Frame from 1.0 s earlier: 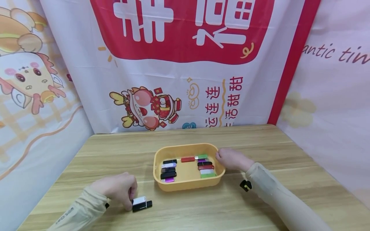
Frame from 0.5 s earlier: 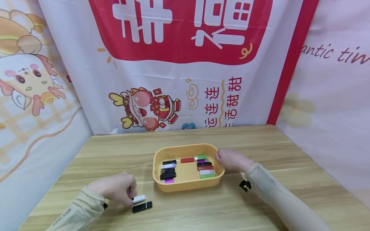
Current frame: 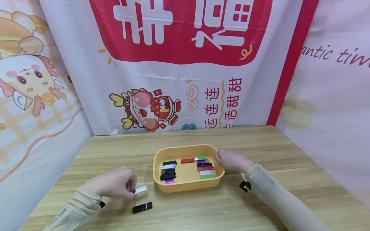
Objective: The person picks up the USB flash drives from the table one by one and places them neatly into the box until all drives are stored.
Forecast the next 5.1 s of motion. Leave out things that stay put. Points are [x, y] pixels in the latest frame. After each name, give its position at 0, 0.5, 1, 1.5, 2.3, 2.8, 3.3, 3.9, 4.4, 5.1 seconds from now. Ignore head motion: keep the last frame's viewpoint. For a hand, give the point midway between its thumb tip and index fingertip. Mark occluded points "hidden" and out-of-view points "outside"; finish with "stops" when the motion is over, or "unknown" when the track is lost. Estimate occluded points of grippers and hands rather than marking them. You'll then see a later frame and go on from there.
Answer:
white USB flash drive: [141, 189] [142, 184] [142, 184] [146, 176] [170, 173] [171, 181] hidden hidden hidden hidden
left hand: [130, 193] [131, 189] [132, 187] [136, 180] [159, 174] [161, 178] [161, 178] [163, 173] [159, 170] [137, 187]

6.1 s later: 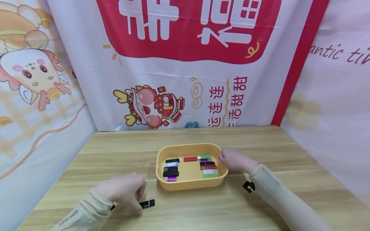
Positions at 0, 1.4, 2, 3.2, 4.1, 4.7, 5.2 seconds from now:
black USB flash drive with silver band: [146, 205] [148, 202] [150, 202] [163, 186] [188, 159] [193, 160] [192, 164]
left hand: [136, 204] [138, 205] [142, 204] [154, 188] [178, 161] [186, 160] [185, 162]

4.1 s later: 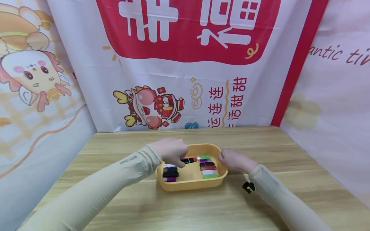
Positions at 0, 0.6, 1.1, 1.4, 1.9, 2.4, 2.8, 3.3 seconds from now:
left hand: [177, 162] [186, 161] [185, 163] [185, 161] [187, 159] [186, 160] [175, 160] [153, 159]

